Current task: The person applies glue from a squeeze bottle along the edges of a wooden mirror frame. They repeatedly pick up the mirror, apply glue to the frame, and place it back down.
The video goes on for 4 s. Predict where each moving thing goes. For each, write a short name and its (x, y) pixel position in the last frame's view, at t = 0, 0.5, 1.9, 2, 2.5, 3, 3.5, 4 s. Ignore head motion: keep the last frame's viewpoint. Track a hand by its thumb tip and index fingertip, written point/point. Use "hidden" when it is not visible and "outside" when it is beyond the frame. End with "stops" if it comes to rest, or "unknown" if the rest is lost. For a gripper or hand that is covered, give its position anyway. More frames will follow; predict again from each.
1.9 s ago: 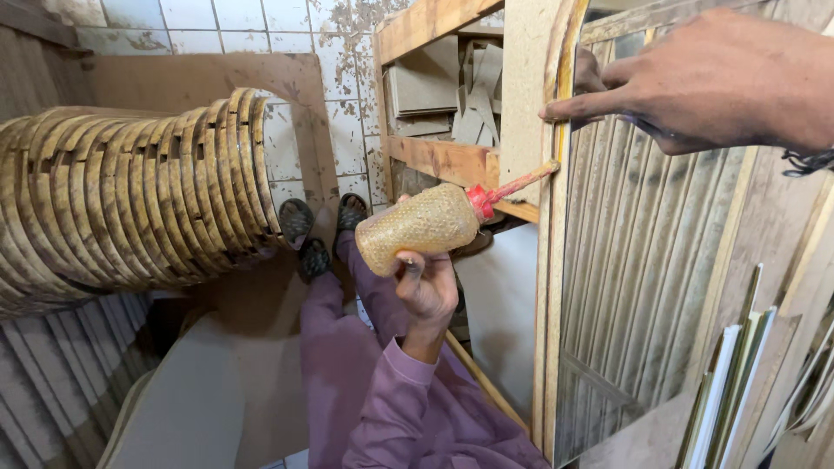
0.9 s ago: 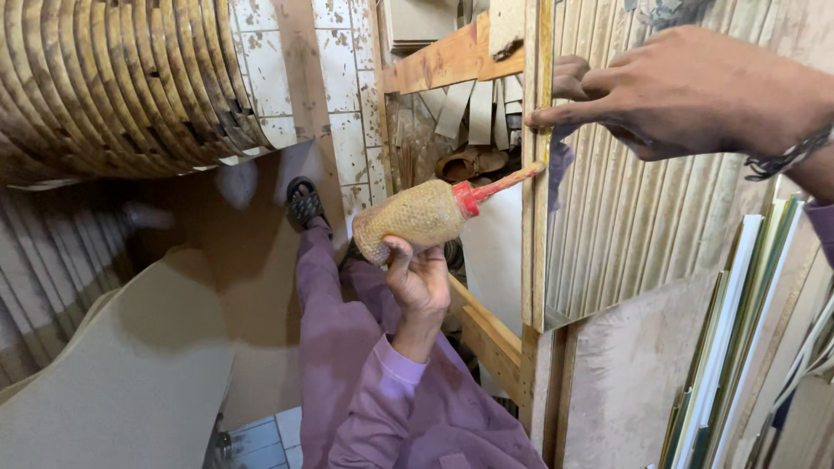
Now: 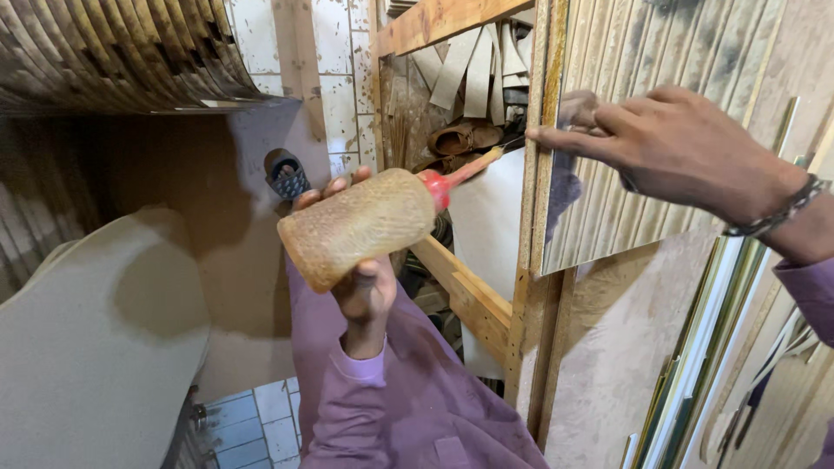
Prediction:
glue squeeze bottle with red nozzle: (365, 224) (367, 218) (416, 226) (415, 233) (397, 247) (407, 237) (336, 210) (321, 164)
left hand: (364, 268)/(318, 201) (342, 249)/(342, 199) (426, 272)/(368, 203) (423, 276)/(371, 209) (392, 286)/(365, 224) (390, 267)/(388, 213) (308, 233)/(321, 186) (285, 187)/(305, 151)
right hand: (625, 143)/(555, 139) (621, 60)/(603, 2) (604, 102)/(532, 72) (608, 110)/(534, 78) (592, 136)/(519, 138) (619, 200)/(537, 192) (648, 189)/(582, 163) (576, 165)/(503, 168)

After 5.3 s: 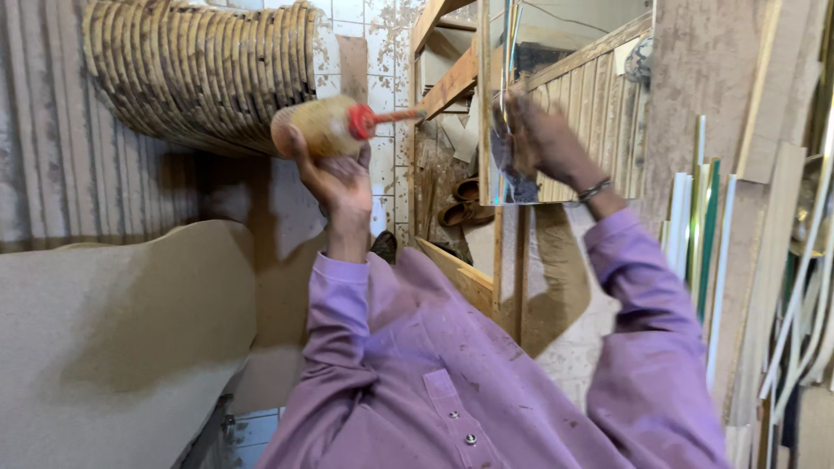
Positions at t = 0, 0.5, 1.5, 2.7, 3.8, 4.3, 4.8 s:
glue squeeze bottle with red nozzle: (323, 126) (332, 107) (327, 64) (376, 97) (488, 87) (470, 116) (464, 131)
arched wood-framed mirrors (stacked pair): (571, 65) (554, 66) (573, 88) (570, 72) stops
left hand: (293, 139)/(309, 118) (300, 110)/(323, 97) (294, 82)/(315, 67) (363, 102)/(364, 92) (501, 120)/(464, 69) (471, 144)/(443, 97) (458, 153)/(443, 120)
right hand: (518, 131)/(504, 91) (499, 144)/(476, 111) (531, 162)/(489, 155) (527, 240)/(486, 211) (611, 129)/(611, 49) (622, 111)/(594, 46) (659, 96)/(587, 67)

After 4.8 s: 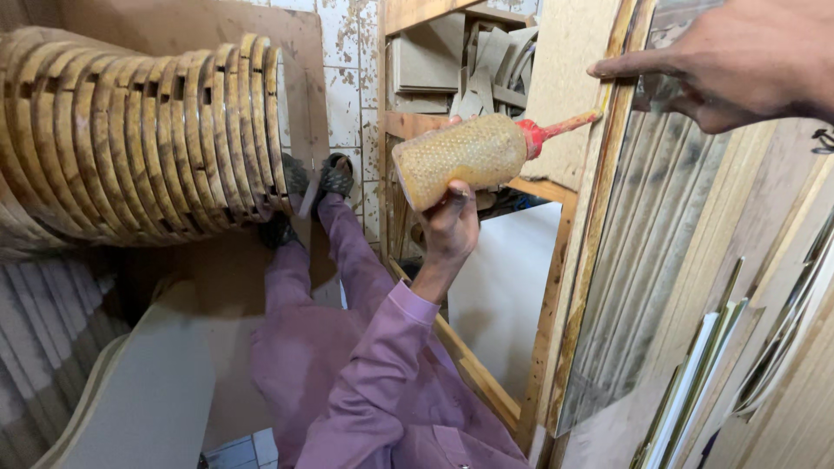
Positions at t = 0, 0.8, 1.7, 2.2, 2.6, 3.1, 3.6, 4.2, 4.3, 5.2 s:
glue squeeze bottle with red nozzle: (464, 156) (460, 134) (437, 193) (438, 226) (457, 193) (435, 182) (428, 212) (437, 225) stops
left hand: (460, 189)/(434, 138) (455, 160)/(433, 135) (430, 219)/(414, 176) (468, 293)/(398, 190) (485, 233)/(426, 178) (442, 218)/(417, 193) (436, 244)/(414, 219) (437, 252)/(419, 227) (436, 252)/(419, 228) (435, 240)/(424, 218)
right hand: (701, 101)/(610, 59) (709, 59)/(616, 26) (662, 162)/(593, 124) (674, 126)/(610, 103) (654, 135)/(617, 38) (609, 172)/(561, 71) (641, 200)/(593, 141) (627, 173)/(559, 142) (645, 152)/(576, 128) (637, 184)/(554, 166)

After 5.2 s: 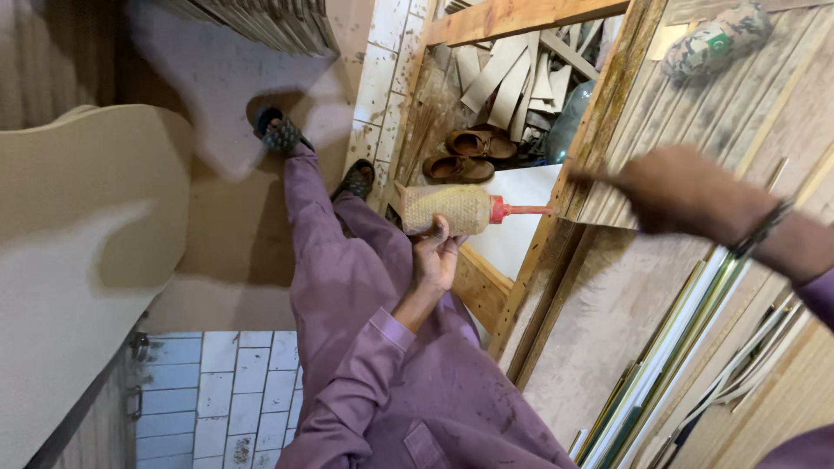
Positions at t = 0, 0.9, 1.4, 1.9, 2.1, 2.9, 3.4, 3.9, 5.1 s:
glue squeeze bottle with red nozzle: (448, 210) (282, 28) outside outside outside outside outside (488, 83) (631, 263)
arched wood-framed mirrors (stacked pair): (717, 78) (717, 78) (717, 78) (717, 78) (717, 78) (717, 78) (717, 78) (717, 78) (681, 60)
left hand: (441, 220)/(434, 198) (253, 20)/(279, 19) outside outside outside outside outside (497, 75)/(508, 75) (604, 153)/(632, 123)
right hand: (645, 193)/(571, 164) (603, 78)/(552, 59) (562, 38)/(541, 25) (501, 15)/(514, 11) (503, 58)/(493, 58) (566, 92)/(539, 96) (533, 118)/(518, 109) (528, 211)/(552, 188) (624, 258)/(660, 294)

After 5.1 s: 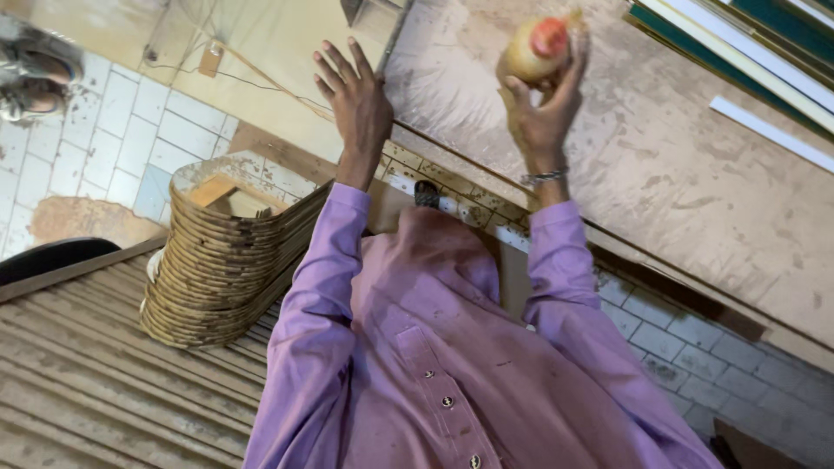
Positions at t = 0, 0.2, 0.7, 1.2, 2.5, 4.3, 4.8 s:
glue squeeze bottle with red nozzle: (537, 52) (531, 48) (515, 51) stops
arched wood-framed mirrors (stacked pair): (248, 46) (239, 44) (272, 61) (247, 44) (235, 144) (62, 356) (168, 294)
left hand: (380, 75)/(348, 42) (374, 69)/(348, 37) (226, 117)/(205, 118) (220, 78)/(235, 78) (377, 188)/(380, 187) (158, 360)/(129, 372) (294, 287)/(264, 288)
right hand: (511, 77)/(588, 34) (501, 80)/(575, 39) (466, 140)/(479, 115) (336, 56)/(373, 17) (339, 135)/(334, 64) unknown

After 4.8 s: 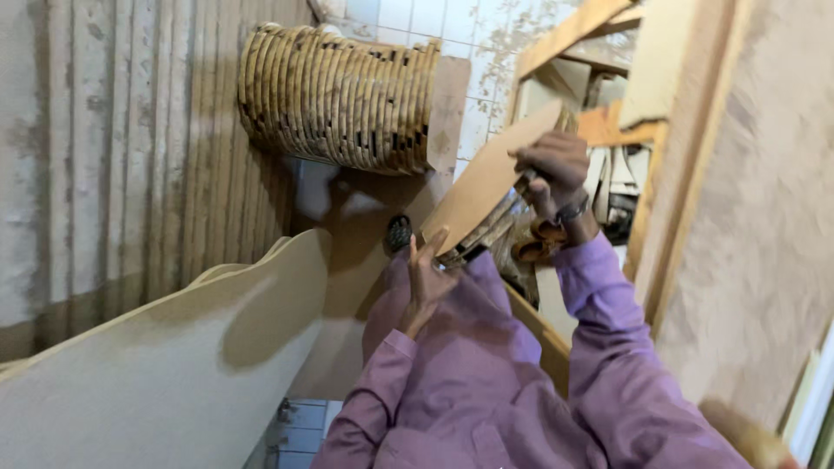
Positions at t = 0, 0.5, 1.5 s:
arched wood-framed mirrors (stacked pair): (493, 182) (473, 162) (460, 154)
left hand: (457, 254)/(447, 227) (456, 237)/(441, 214) (455, 228)/(440, 215)
right hand: (539, 180)/(518, 151) (481, 165)/(472, 148) (453, 169)/(441, 156)

